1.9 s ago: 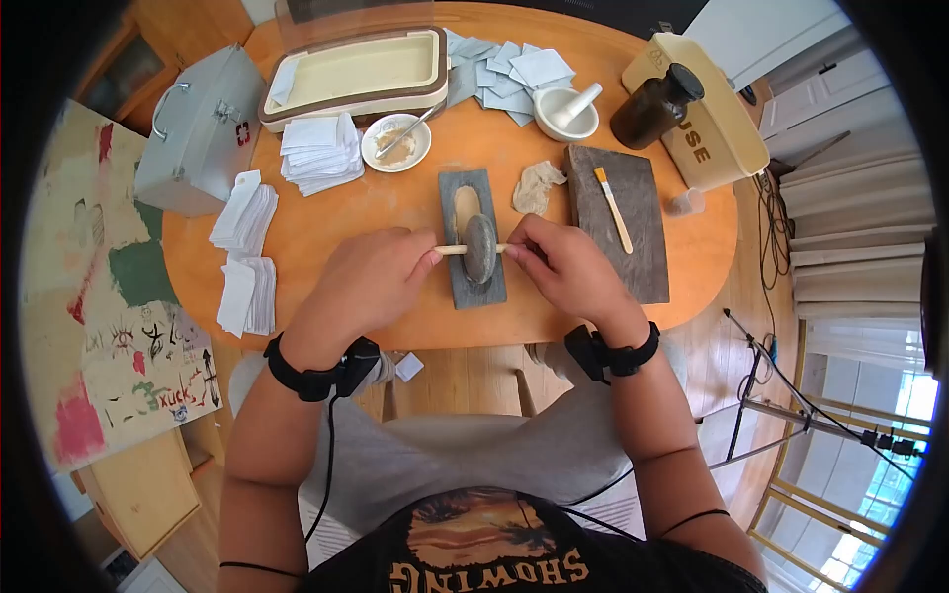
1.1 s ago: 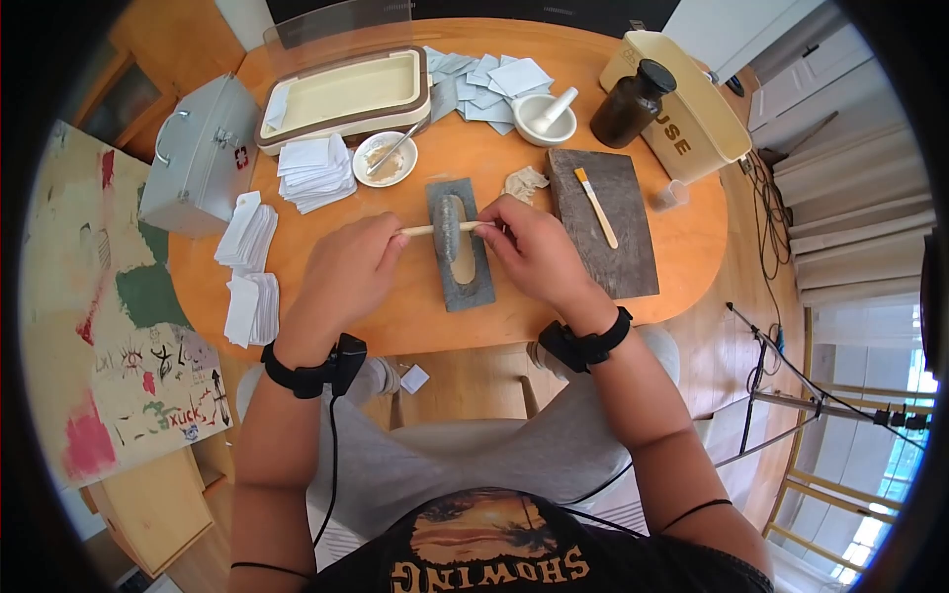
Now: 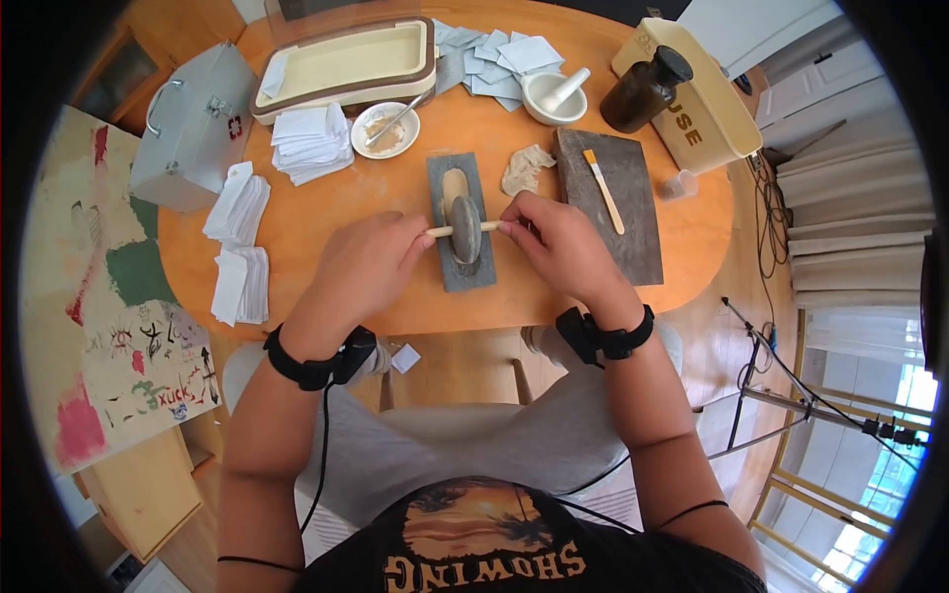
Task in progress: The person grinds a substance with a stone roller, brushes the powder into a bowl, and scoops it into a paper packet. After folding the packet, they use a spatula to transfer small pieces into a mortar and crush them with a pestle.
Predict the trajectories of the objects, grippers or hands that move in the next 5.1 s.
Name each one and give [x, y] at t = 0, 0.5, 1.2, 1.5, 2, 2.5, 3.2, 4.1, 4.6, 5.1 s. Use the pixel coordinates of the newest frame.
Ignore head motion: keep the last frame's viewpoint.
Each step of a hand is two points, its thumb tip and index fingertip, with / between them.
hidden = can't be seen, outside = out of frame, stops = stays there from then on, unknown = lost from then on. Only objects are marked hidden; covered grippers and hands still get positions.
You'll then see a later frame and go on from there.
stone roller wheel with wooden axle: [466, 230] [459, 189] [460, 210] [457, 189] [462, 220] [462, 218] [458, 197] [458, 197] [461, 212] [465, 229]
left hand: [426, 239]/[409, 241] [417, 195]/[401, 199] [424, 218]/[405, 224] [420, 192]/[404, 199] [422, 228]/[405, 234] [422, 225]/[405, 232] [423, 204]/[402, 212] [425, 206]/[406, 212] [427, 221]/[407, 229] [430, 240]/[409, 244]
right hand: [504, 226]/[512, 223] [495, 192]/[506, 191] [499, 210]/[511, 210] [493, 194]/[506, 192] [499, 220]/[508, 217] [498, 219]/[511, 218] [498, 196]/[509, 194] [499, 197]/[511, 194] [501, 211]/[514, 210] [504, 227]/[517, 226]

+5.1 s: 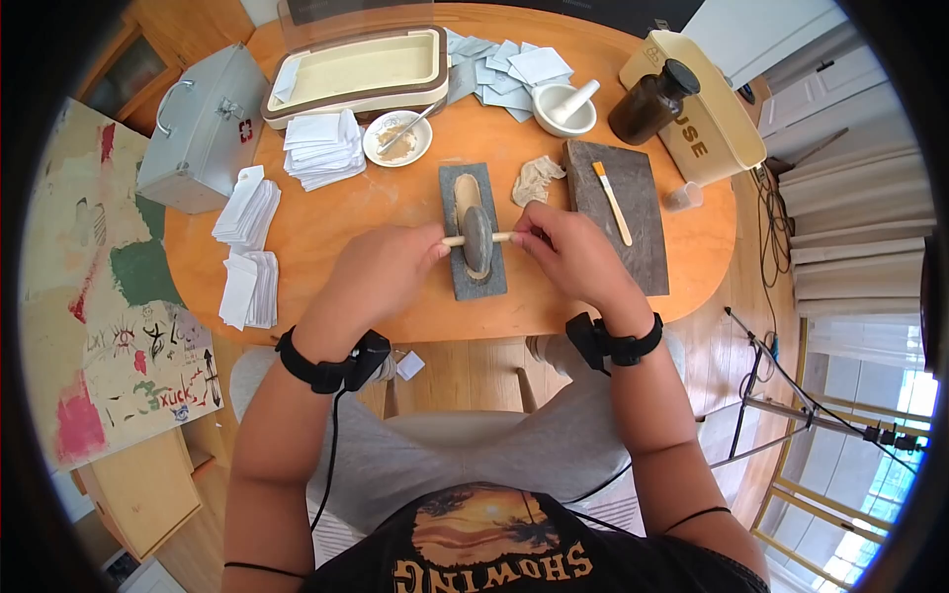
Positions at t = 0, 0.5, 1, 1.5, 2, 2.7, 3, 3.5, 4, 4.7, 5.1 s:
stone roller wheel with wooden axle: [477, 239] [470, 212] [471, 211] [478, 248] [472, 224] [471, 208] [477, 235] [468, 183] [472, 204] [470, 202] [478, 243]
left hand: [443, 249]/[422, 253] [439, 220]/[419, 227] [440, 219]/[418, 228] [445, 257]/[424, 259] [439, 232]/[419, 237] [438, 217]/[417, 224] [447, 245]/[423, 251] [433, 192]/[415, 200] [433, 212]/[414, 218] [429, 212]/[412, 219] [434, 250]/[415, 255]
right hand: [516, 237]/[528, 236] [511, 209]/[523, 207] [514, 210]/[524, 209] [521, 246]/[532, 244] [514, 222]/[525, 220] [509, 208]/[522, 206] [519, 235]/[530, 234] [509, 186]/[520, 184] [508, 206]/[518, 206] [503, 206]/[514, 204] [508, 246]/[520, 242]

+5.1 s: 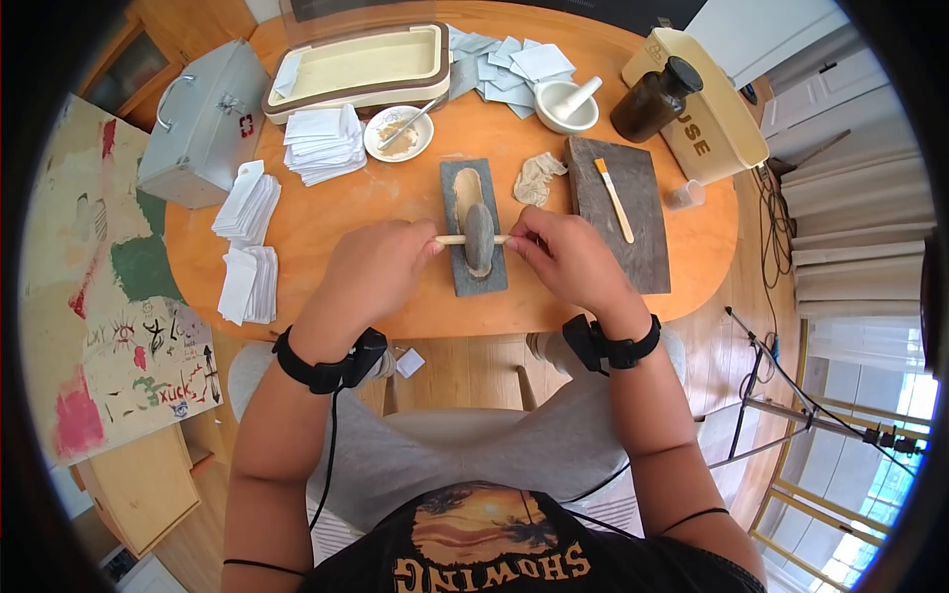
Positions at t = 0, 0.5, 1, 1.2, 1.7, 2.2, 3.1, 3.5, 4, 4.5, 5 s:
stone roller wheel with wooden axle: [479, 239] [474, 227] [470, 201] [474, 224] [471, 201] [476, 225] [472, 206] [475, 220] [477, 241] [477, 237] [475, 223]
left hand: [434, 246]/[415, 250] [432, 237]/[415, 241] [432, 210]/[416, 217] [434, 235]/[417, 239] [436, 212]/[418, 218] [438, 237]/[418, 243] [434, 217]/[416, 225] [439, 230]/[421, 240] [440, 253]/[419, 261] [439, 249]/[420, 255] [437, 235]/[420, 241]
right hand: [509, 241]/[521, 238] [510, 231]/[521, 230] [505, 203]/[518, 201] [509, 226]/[520, 223] [510, 205]/[523, 205] [512, 227]/[523, 226] [509, 208]/[522, 208] [512, 224]/[523, 223] [515, 243]/[527, 241] [515, 236]/[526, 235] [513, 224]/[522, 222]

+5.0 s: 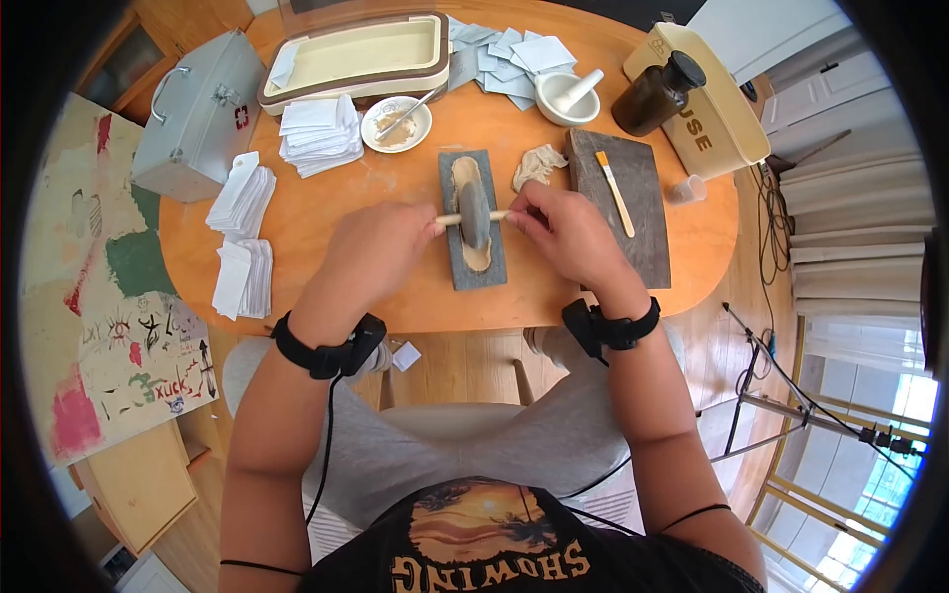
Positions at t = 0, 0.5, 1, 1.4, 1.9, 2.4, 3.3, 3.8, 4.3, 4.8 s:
stone roller wheel with wooden axle: [474, 215] [471, 202] [469, 194] [471, 207] [473, 215] [474, 214] [478, 231] [476, 225] [473, 209] [472, 200]
left hand: [435, 228]/[417, 233] [434, 215]/[414, 220] [432, 203]/[414, 210] [434, 216]/[415, 224] [436, 226]/[416, 232] [436, 223]/[416, 235] [437, 241]/[416, 246] [435, 233]/[414, 241] [434, 217]/[418, 226] [436, 214]/[415, 221]
right hand: [513, 217]/[522, 215] [510, 205]/[521, 201] [507, 196]/[520, 196] [511, 210]/[524, 210] [511, 218]/[524, 217] [510, 220]/[523, 217] [512, 232]/[525, 229] [510, 224]/[523, 222] [510, 214]/[523, 214] [509, 205]/[521, 203]

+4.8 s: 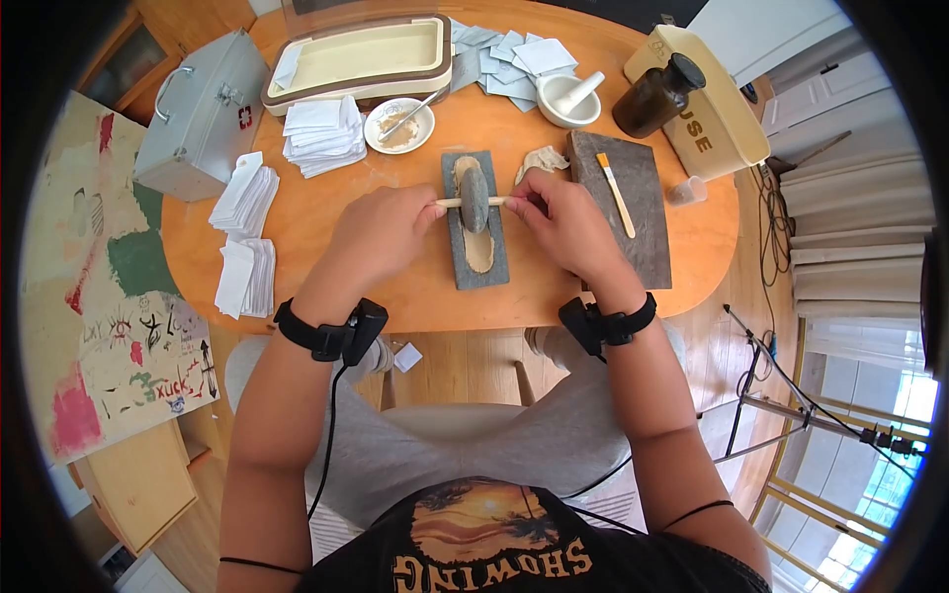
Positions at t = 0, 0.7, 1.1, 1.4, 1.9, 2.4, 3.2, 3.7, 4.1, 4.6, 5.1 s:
stone roller wheel with wooden axle: [474, 200] [488, 187] [485, 200] [477, 223] [478, 235] [478, 225] [491, 193] [514, 212] [598, 175] [589, 183] [571, 165]
left hand: [439, 214]/[418, 222] [448, 196]/[427, 204] [440, 210]/[421, 217] [434, 235]/[415, 239] [439, 248]/[419, 253] [439, 235]/[419, 242] [453, 200]/[440, 199] [463, 203]/[448, 205] [452, 194]/[436, 200] [433, 199]/[418, 202] [391, 174]/[382, 170]
right hand: [511, 206]/[523, 204] [525, 191]/[533, 188] [518, 200]/[527, 199] [509, 220]/[519, 219] [516, 237]/[528, 234] [515, 225]/[527, 224] [530, 197]/[526, 196] [533, 209]/[524, 230] [614, 177]/[597, 198] [607, 181]/[597, 205] [589, 158]/[602, 174]

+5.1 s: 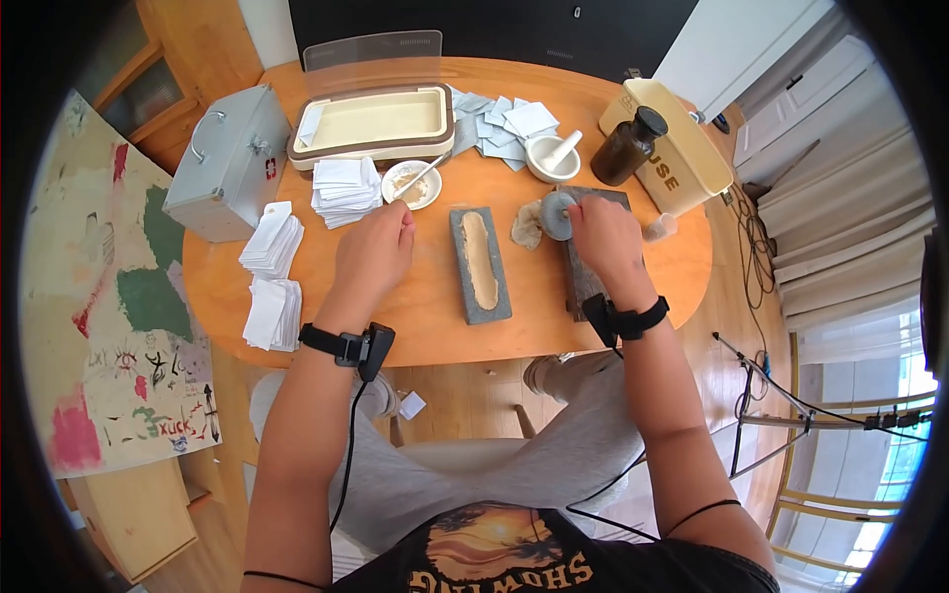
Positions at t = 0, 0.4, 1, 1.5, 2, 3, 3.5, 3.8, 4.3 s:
stone roller wheel with wooden axle: [558, 215] [545, 215] [532, 218] stops
gray stone grinding trough: [479, 264] [479, 264] [479, 264] [479, 264] [478, 263] [492, 263] [471, 277] [437, 286] [447, 295]
small white bowl of powder: [411, 185] [411, 185] [422, 205] [410, 226] [404, 241] [396, 240] stops
thin metal spatula spoon: [417, 178] [419, 177] [439, 203] [417, 223] [414, 229] stops
left hand: [409, 226]/[401, 224] [414, 222]/[411, 206] [411, 236]/[411, 224] [397, 253]/[393, 248] [408, 283]/[398, 278] [474, 323]/[474, 322] [410, 284]/[472, 275] [381, 278]/[457, 267] [394, 274]/[467, 278]
right hand: [572, 207]/[584, 220] [558, 199]/[567, 201] [547, 193]/[559, 193] [533, 251]/[549, 227] [461, 322]/[519, 249] [504, 305]/[546, 246] [486, 333]/[533, 266] [447, 344]/[502, 270] [618, 265]/[627, 257]

